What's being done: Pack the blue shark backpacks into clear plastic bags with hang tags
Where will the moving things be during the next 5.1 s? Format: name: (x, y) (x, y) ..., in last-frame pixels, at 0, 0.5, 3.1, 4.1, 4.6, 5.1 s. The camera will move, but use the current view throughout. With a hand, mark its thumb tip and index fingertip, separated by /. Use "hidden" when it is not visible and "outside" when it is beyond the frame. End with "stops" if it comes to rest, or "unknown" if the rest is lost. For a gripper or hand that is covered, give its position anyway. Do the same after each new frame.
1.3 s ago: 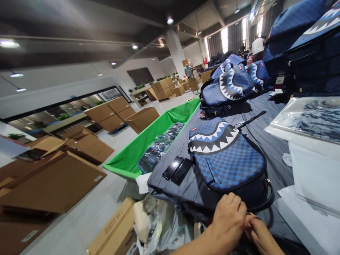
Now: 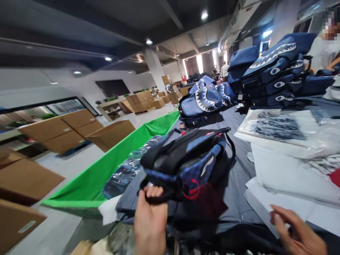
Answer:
blue checkered shark backpack: (189, 161) (192, 166) (185, 170) stops
black and red hang tag: (211, 202) (204, 224) outside (217, 235) (213, 239) (208, 243)
small white wrapping sheet: (266, 202) (264, 203) (233, 227) (205, 210) (196, 223) (200, 218)
left hand: (143, 187)/(144, 192) (174, 211)/(176, 207) (201, 246)/(209, 244) (199, 213)/(201, 213) unknown
right hand: (274, 214)/(271, 206) (272, 223)/(269, 213) (238, 206)/(228, 207) (201, 215)/(211, 215) (192, 214)/(200, 209) (206, 224)/(204, 224)

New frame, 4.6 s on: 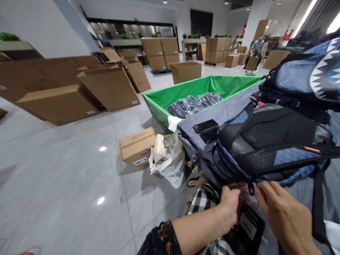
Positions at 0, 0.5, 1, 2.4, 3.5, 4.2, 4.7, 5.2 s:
small white wrapping sheet: (250, 196) (247, 193) (250, 191) (262, 210) (255, 211) (259, 216) (263, 220) (262, 214)
right hand: (256, 188)/(258, 190) (252, 204)/(247, 200) (250, 186)/(252, 190) (271, 181)/(267, 179) unknown

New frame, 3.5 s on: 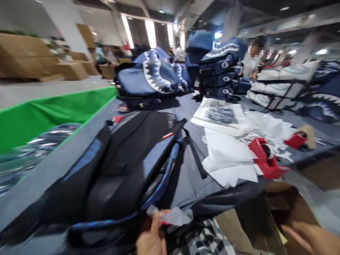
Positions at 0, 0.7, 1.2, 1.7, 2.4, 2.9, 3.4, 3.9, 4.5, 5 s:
blue checkered shark backpack: (117, 174) (117, 174) (117, 174) (117, 174) (117, 174) (117, 174) (148, 160) (163, 154) (135, 156) (144, 159)
small white wrapping sheet: (173, 216) (175, 218) (176, 219) (167, 224) (169, 223) (170, 228) hidden hidden hidden hidden

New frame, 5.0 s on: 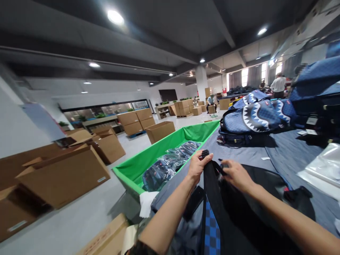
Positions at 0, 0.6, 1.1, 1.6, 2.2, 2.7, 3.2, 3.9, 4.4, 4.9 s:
blue checkered shark backpack: (250, 212) (261, 219) (253, 211) (261, 222) (250, 224) (248, 206) (253, 240) (259, 230) (265, 218) (256, 206)
left hand: (214, 153)/(210, 154) (249, 173)/(245, 163) (291, 202)/(292, 205) (322, 198)/(326, 193) outside (237, 165)/(235, 167) (234, 191)/(235, 184) (247, 175)/(239, 173) (278, 205)/(261, 179) (275, 206)/(259, 180)
right hand: (222, 178)/(220, 178) (300, 191)/(303, 196) (291, 191)/(296, 194) (330, 192)/(336, 192) (251, 174)/(257, 170) (256, 179)/(258, 170) (261, 203)/(259, 193) (254, 180)/(256, 179) (259, 173)/(255, 167) unknown

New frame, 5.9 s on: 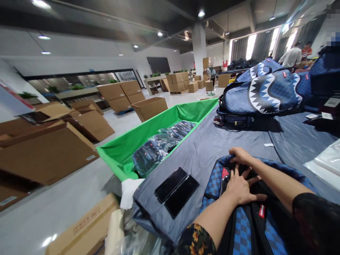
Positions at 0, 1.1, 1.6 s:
blue checkered shark backpack: (252, 212) (262, 230) (269, 229)
left hand: (268, 195)/(260, 175) (245, 165)/(236, 156) (244, 164)/(245, 157)
right hand: (229, 159)/(229, 156) (266, 175)/(263, 161) (253, 183)/(252, 173)

